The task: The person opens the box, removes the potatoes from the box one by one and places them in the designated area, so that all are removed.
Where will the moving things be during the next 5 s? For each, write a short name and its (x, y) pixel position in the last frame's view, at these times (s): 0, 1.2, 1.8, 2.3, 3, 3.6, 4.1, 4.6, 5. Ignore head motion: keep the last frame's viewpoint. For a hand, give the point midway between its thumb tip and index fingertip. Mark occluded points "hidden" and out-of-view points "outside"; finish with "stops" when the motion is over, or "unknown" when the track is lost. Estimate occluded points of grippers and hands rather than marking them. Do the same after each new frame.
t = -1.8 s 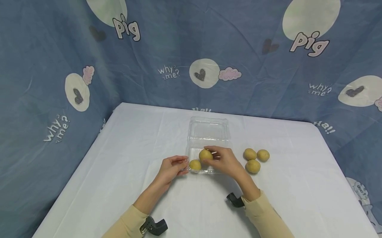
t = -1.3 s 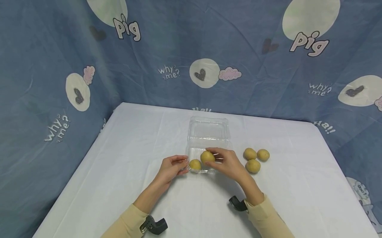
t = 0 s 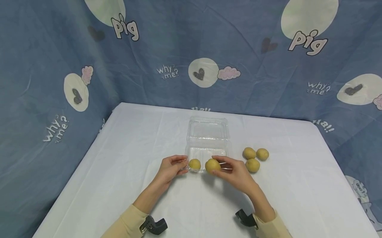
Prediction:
large yellow potato: (213, 167) (226, 173) (233, 177) (241, 177) (251, 175) (259, 170) (266, 169) (269, 166) (270, 166)
right hand: (207, 165) (220, 170) (228, 174) (235, 174) (245, 173) (255, 167) (262, 164) (265, 163) (264, 162)

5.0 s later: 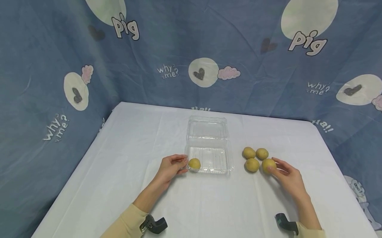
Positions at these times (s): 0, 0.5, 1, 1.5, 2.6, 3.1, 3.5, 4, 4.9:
right hand: (264, 162) (262, 160) (260, 160) (259, 160) (265, 169) (259, 178) (252, 180) (241, 180) (227, 175)

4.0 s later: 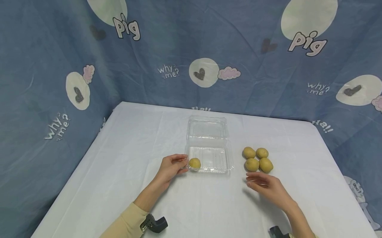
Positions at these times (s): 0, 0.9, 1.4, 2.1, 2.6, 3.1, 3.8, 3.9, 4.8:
small yellow potato: (195, 164) (195, 164) (195, 164) (195, 164) (195, 164) (195, 163) (195, 162) (196, 162) (201, 159)
right hand: (241, 180) (227, 174) (217, 169) (203, 162) (195, 158) (191, 158) (189, 160) (188, 160) (194, 157)

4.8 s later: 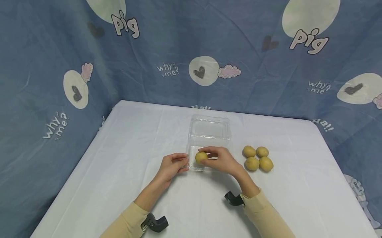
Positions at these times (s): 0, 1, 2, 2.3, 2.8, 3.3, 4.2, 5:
small yellow potato: (201, 158) (208, 164) (220, 176) (225, 177) (232, 179) (241, 177) (255, 176) (260, 177)
right hand: (194, 156) (201, 164) (214, 174) (218, 175) (226, 177) (235, 176) (248, 174) (253, 174)

